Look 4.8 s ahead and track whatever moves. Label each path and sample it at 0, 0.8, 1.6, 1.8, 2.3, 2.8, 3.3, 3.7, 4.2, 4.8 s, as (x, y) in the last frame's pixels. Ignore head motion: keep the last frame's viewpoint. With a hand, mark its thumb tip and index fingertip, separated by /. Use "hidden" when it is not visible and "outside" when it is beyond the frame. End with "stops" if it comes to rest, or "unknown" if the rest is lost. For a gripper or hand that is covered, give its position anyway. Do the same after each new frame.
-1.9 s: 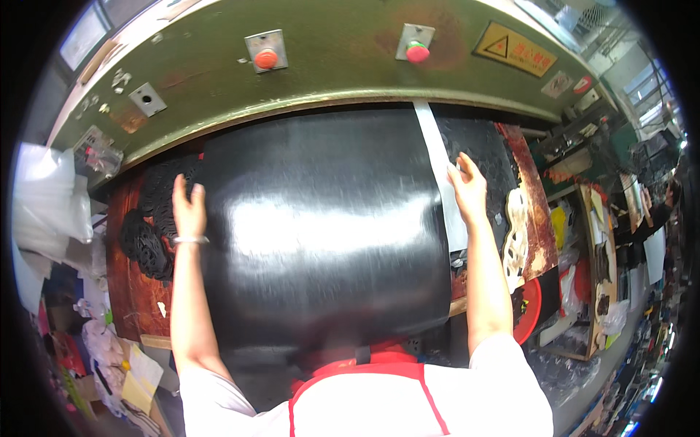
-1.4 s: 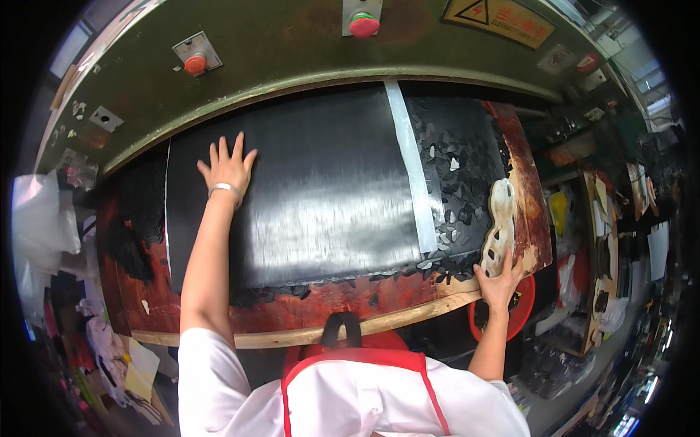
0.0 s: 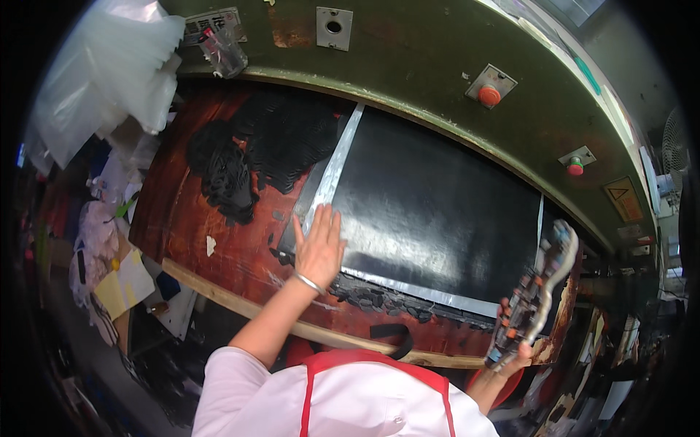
cream sole-shaped cutting die: (536, 295) (391, 161) (394, 153) (394, 151) (396, 146) (384, 175) (428, 194) (438, 158) stops
red-brown wooden sliding table: (339, 317) (339, 317) (382, 237) (385, 226) (385, 248) (360, 280) (360, 280) (403, 231) (415, 205) (424, 246)
left hand: (340, 242)/(335, 214) (355, 212)/(346, 182) (355, 184)/(355, 181) (353, 187)/(351, 187) (340, 234)/(335, 237) (332, 232)/(337, 207) (326, 239)/(330, 213) (326, 197)/(330, 173) (339, 195)/(340, 191) (309, 212)/(301, 214)
right hand: (525, 342)/(531, 299) (374, 203)/(410, 173) (564, 168)/(589, 186) (430, 257)/(435, 237) (469, 235)/(472, 224) (368, 234)/(402, 189) (410, 248)/(446, 208) (509, 179)/(541, 181) (548, 176)/(580, 196) (436, 249)/(435, 252)

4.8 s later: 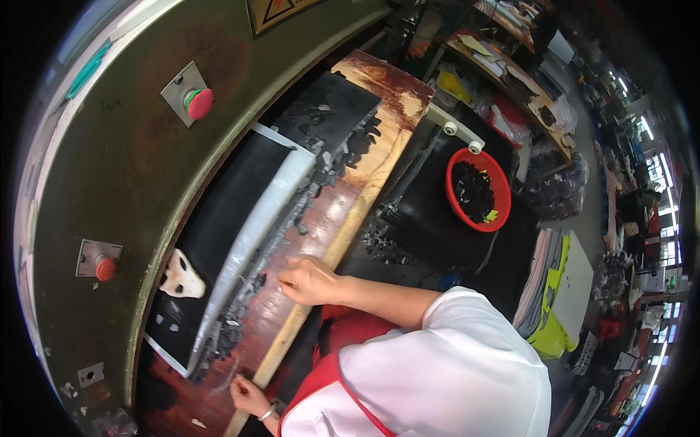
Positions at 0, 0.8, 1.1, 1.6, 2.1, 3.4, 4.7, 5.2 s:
cream sole-shaped cutting die: (178, 275) (220, 246) (251, 230) (232, 212) (232, 212) (234, 232) (215, 183) (215, 183)
red-brown wooden sliding table: (279, 290) (305, 358) (305, 358) (292, 341) (241, 274) (317, 346) (271, 295) (247, 262)
left hand: (237, 374)/(239, 377) (253, 359)/(227, 347) (262, 364)/(237, 353) (228, 358)/(212, 347) (219, 325)/(212, 320) (253, 343)/(230, 331) (226, 352)/(213, 343) (213, 331)/(209, 325)
right hand: (284, 282)/(287, 283) (255, 296)/(235, 238) (283, 285)/(263, 240) (261, 201)/(267, 166) (202, 91)/(246, 44) (266, 278)/(238, 235) (228, 103)/(253, 60) (215, 115)/(250, 64)

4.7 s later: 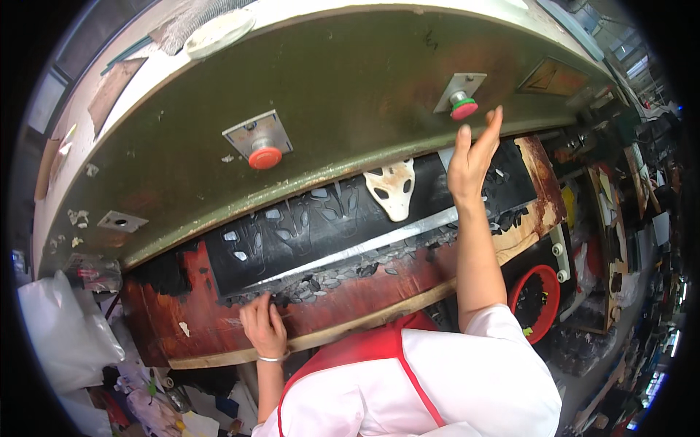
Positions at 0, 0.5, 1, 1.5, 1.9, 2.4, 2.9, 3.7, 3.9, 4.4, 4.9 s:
black rubber sheet: (334, 219) (334, 219) (334, 219) (334, 219) (334, 219) (334, 219) (334, 219) (334, 219) (362, 281) (382, 303) (377, 304)
cream sole-shaped cutting die: (390, 184) (390, 184) (390, 184) (402, 212) (473, 247) (536, 272) (535, 281) stops
red-brown wooden sliding table: (355, 295) (349, 250) (383, 254) (389, 333) (406, 365) stops
bunch of black rubber cut-outs: hidden hidden hidden hidden hidden (429, 285) (386, 232) (429, 286) (297, 210) (387, 327) (382, 308)
left hand: (273, 306)/(268, 292) (272, 280)/(272, 273) (281, 295)/(276, 297) (301, 332)/(297, 328) (357, 332)/(355, 309) (407, 355)/(421, 340) (363, 193)/(371, 197) (419, 288)/(424, 292) (269, 178)/(287, 172) (410, 369)/(416, 353) (392, 332)/(393, 327)
right hand: (450, 130)/(488, 112) (431, 129)/(484, 113) (384, 268)/(391, 265) (385, 263)/(410, 213) (480, 284)/(485, 240) (512, 302)/(537, 281) (431, 327)/(453, 297) (438, 312)/(439, 317) (444, 314)/(444, 320) (423, 337)/(411, 346) (393, 338)/(387, 341)

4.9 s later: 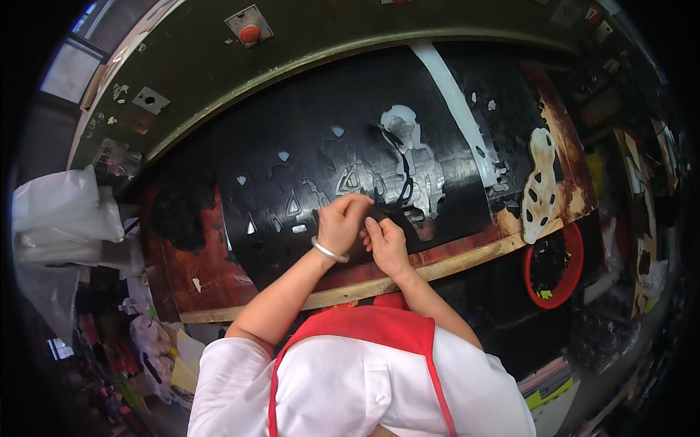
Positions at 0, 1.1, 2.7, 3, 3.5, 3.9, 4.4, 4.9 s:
black rubber sheet: (345, 164) (335, 171) (322, 181) (317, 186) (286, 193) (252, 203) (252, 203) (299, 169)
bunch of black rubber cut-outs: (355, 180) (306, 203) (142, 179) (274, 234) (231, 220) (265, 220) (272, 216) (187, 213)
left hand: (364, 206)/(367, 203) (350, 277)/(345, 258) (102, 150)/(112, 138) (312, 291)/(313, 278) (205, 236)/(214, 224) (279, 231)/(289, 228) (288, 222)/(296, 225) (162, 207)/(179, 199)
right hand: (367, 218)/(366, 230) (367, 249)/(365, 252) (324, 269)/(331, 254) (336, 279)/(339, 280) (327, 267)/(334, 260) (277, 241)/(298, 236) (308, 228)/(316, 237) (334, 208)/(345, 218)

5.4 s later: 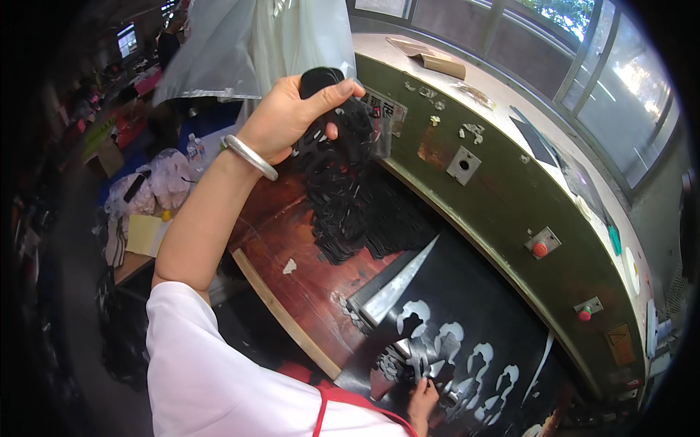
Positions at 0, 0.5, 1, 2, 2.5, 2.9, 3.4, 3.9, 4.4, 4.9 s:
black rubber sheet: (459, 333) (455, 327) (457, 340) (443, 353) (452, 346) (461, 343) (458, 337) (461, 331) (489, 306) (482, 302)
cream sole-shaped cutting die: (538, 430) (538, 430) (538, 430) outside (515, 421) (510, 394) (498, 349) (443, 283) (461, 263) (461, 263)
red-brown wooden sliding table: (323, 317) (323, 317) (323, 317) (323, 317) (323, 317) (323, 317) (323, 317) (323, 317) (368, 252) (378, 239)
bunch of black rubber cut-outs: (334, 131) (326, 136) (338, 222) stops
left hand: (350, 86)/(359, 98) (335, 120)/(333, 117) (357, 279)/(366, 256) (388, 280)/(378, 267) (402, 297)/(393, 285) (406, 300)/(398, 285) (398, 301)/(400, 283) (404, 294)/(405, 277) (417, 256)/(417, 244) (415, 270)/(408, 269)
right hand: (422, 378)/(415, 388) (425, 403)/(427, 402) (480, 419)/(477, 421) outside outside (515, 426)/(527, 425) (475, 392)/(494, 371) (414, 311)/(445, 296) (574, 330)/(586, 340) (559, 336)/(579, 340)

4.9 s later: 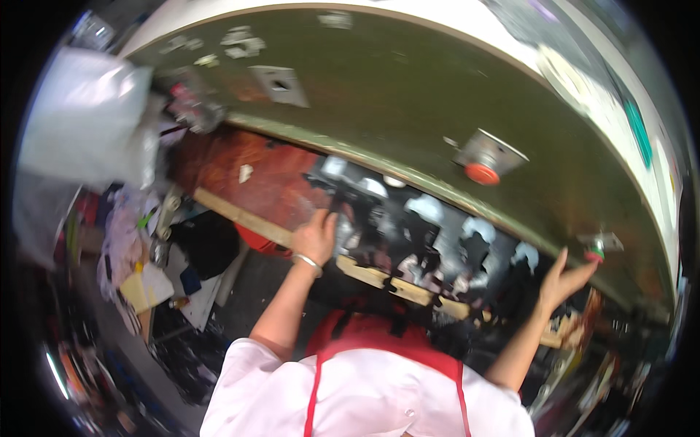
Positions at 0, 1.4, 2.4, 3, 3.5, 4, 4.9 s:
black rubber sheet: (427, 240) (395, 296) (434, 241) (435, 246) (416, 273) stops
cream sole-shaped cutting die: (394, 181) (417, 259) (428, 202) (428, 202) (428, 202) (440, 261) (462, 252)
red-brown wooden sliding table: (273, 202) (253, 291) (280, 207) (285, 200) (252, 253) (250, 302) (250, 302)
left hand: (332, 216)/(326, 215) (315, 271)/(318, 255) (323, 230)/(316, 237) (321, 215)/(314, 224) (292, 243)/(290, 231) (322, 279)/(326, 259) (328, 256)/(332, 235)
right hand: (564, 254)/(593, 260) (395, 322)/(436, 277) (588, 231)/(610, 253) (537, 287)/(526, 298) (465, 260)/(504, 236) (426, 323)/(461, 280) (438, 293)/(471, 276)

